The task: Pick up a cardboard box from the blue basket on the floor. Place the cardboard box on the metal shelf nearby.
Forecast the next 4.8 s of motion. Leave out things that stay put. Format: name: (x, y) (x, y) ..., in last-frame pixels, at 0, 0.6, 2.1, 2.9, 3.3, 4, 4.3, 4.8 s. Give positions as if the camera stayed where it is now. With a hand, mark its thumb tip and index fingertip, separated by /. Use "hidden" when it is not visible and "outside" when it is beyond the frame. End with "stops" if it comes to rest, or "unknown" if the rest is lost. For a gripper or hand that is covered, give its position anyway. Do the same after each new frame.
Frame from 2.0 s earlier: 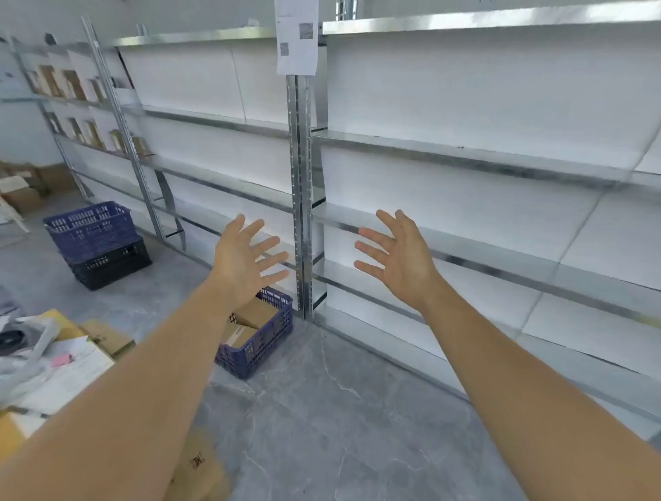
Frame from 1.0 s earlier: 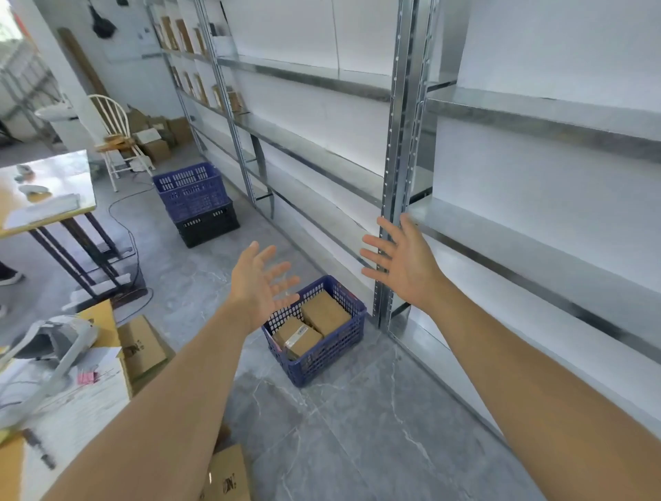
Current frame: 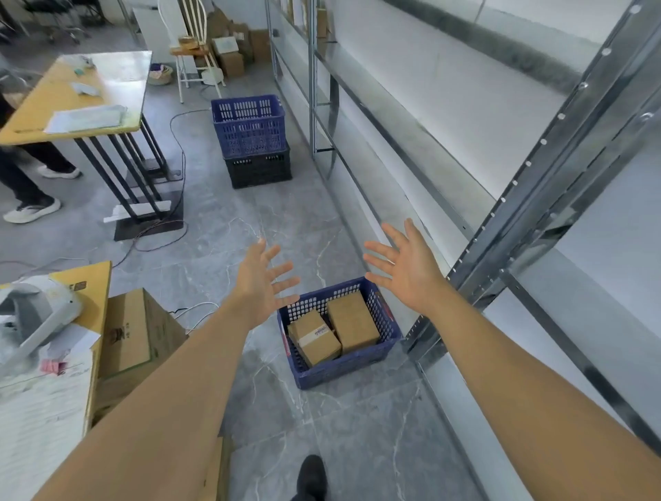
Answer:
cardboard box with white printed tape: (314, 338) (314, 338) (313, 332) (312, 333) (321, 310) (327, 249) (326, 236) (312, 233)
left hand: (262, 242)/(281, 248) (272, 228)/(283, 235) (293, 327)/(293, 335) (296, 328)/(301, 335) (299, 309)/(306, 308) (302, 265)/(304, 243) (302, 251)/(294, 230) (305, 228)/(290, 233)
right hand: (404, 220)/(382, 224) (368, 195)/(353, 204) (325, 312)/(320, 318) (324, 314)/(320, 321) (336, 291)/(332, 299) (355, 244)/(351, 232) (353, 237)/(356, 214) (347, 238)/(335, 217)

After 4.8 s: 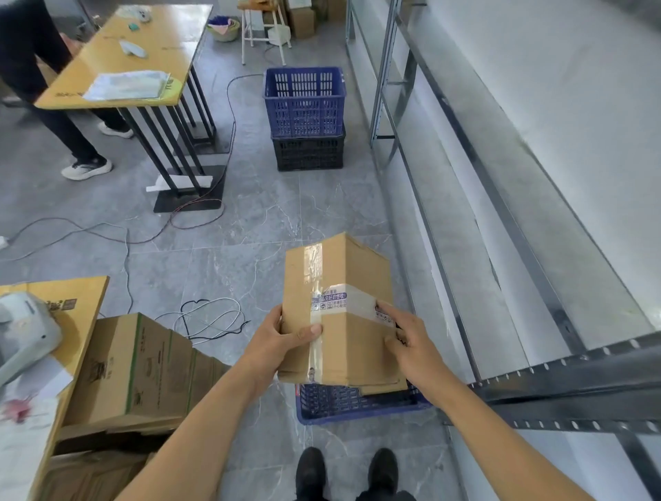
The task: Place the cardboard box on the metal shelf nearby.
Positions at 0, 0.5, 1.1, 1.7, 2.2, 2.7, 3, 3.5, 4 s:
cardboard box with white printed tape: (339, 312) (334, 294) (347, 299) (324, 309) (334, 312) (334, 323) (330, 302) (342, 316) (334, 303)
left hand: (323, 332)/(308, 310) (307, 307)/(302, 283) (314, 315)/(288, 270) (309, 352)/(286, 300) (312, 353)/(292, 296) (290, 336)/(290, 295) (273, 311)/(266, 290) (284, 319)/(282, 292) (281, 298)/(262, 260)
right hand: (387, 334)/(376, 301) (375, 298)/(375, 278) (372, 308)/(358, 305) (380, 318)/(373, 290) (375, 301)/(391, 273) (385, 301)/(397, 297) (387, 301)/(394, 271) (390, 301)/(403, 286) (390, 319)/(393, 311)

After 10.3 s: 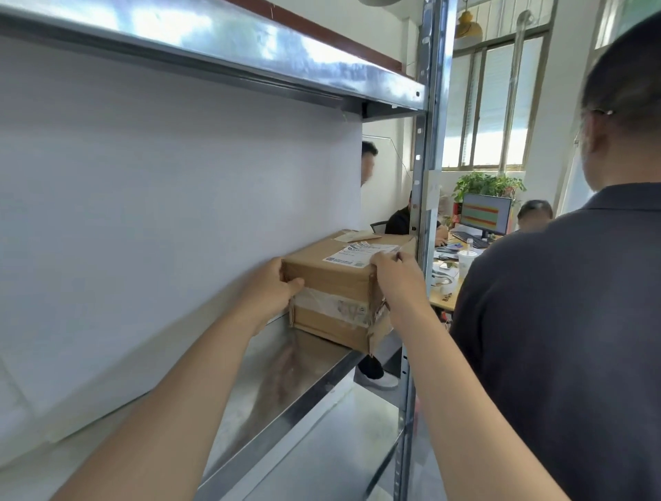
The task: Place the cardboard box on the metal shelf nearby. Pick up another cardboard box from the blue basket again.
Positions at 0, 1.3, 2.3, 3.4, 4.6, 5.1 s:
cardboard box with white printed tape: (346, 289) (362, 286) hidden hidden hidden hidden
left hand: (298, 282)/(296, 270) (257, 260)/(261, 255) unknown
right hand: (377, 257)/(392, 252) (391, 211)/(387, 185) unknown

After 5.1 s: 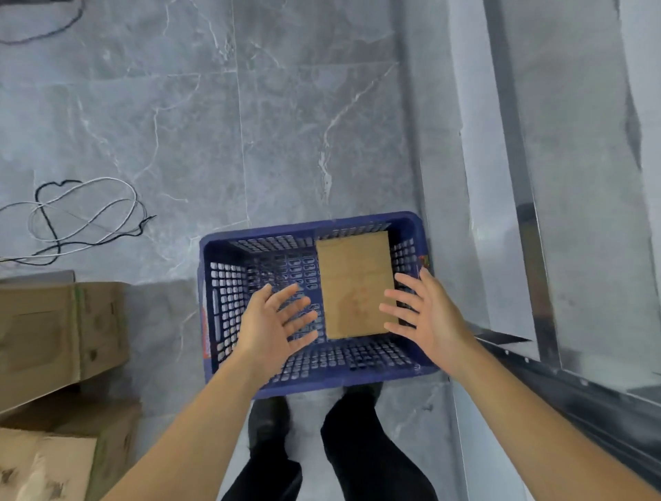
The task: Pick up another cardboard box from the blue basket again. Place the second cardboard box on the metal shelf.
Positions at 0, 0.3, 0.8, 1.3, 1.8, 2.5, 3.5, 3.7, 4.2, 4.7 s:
cardboard box with red print, marked 7786: (356, 284) (356, 284) (355, 286) (341, 291) hidden hidden hidden hidden hidden hidden
left hand: (270, 286)/(298, 290) (295, 279)/(310, 279) (317, 281)/(330, 287) (267, 309)/(284, 293) unknown
right hand: (418, 271)/(396, 276) (400, 270)/(392, 272) (388, 273)/(387, 279) (389, 272)/(396, 258) unknown

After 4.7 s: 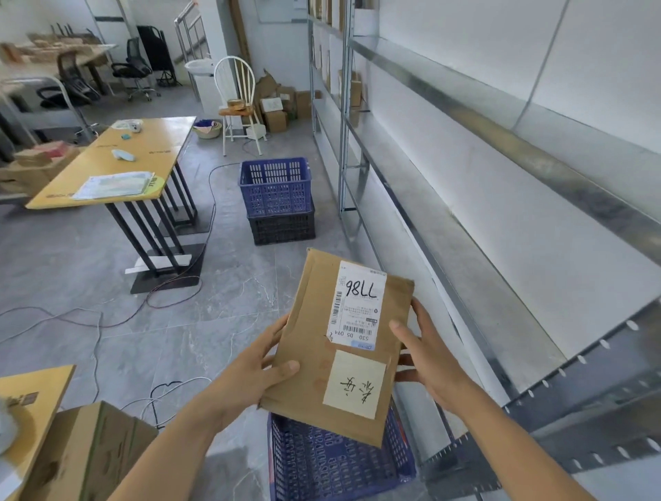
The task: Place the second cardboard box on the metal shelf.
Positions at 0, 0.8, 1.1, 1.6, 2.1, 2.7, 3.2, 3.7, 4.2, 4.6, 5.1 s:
cardboard box with red print, marked 7786: (339, 344) (336, 318) (337, 287) (363, 234) (374, 187) (381, 193) (415, 231) (533, 425) hidden hidden hidden
left hand: (304, 360)/(295, 311) (276, 318)/(268, 286) (276, 281)/(265, 261) (295, 225)/(284, 192) (312, 166)/(294, 114) (337, 218)/(312, 146) (363, 245)/(353, 192) (437, 414)/(466, 326) outside unknown
right hand: (388, 321)/(400, 293) (396, 327)/(401, 314) (400, 313)/(407, 301) (402, 275)/(418, 232) (444, 233)/(450, 214) (418, 253)/(432, 207) (456, 283)/(484, 247) (582, 489)/outside unknown

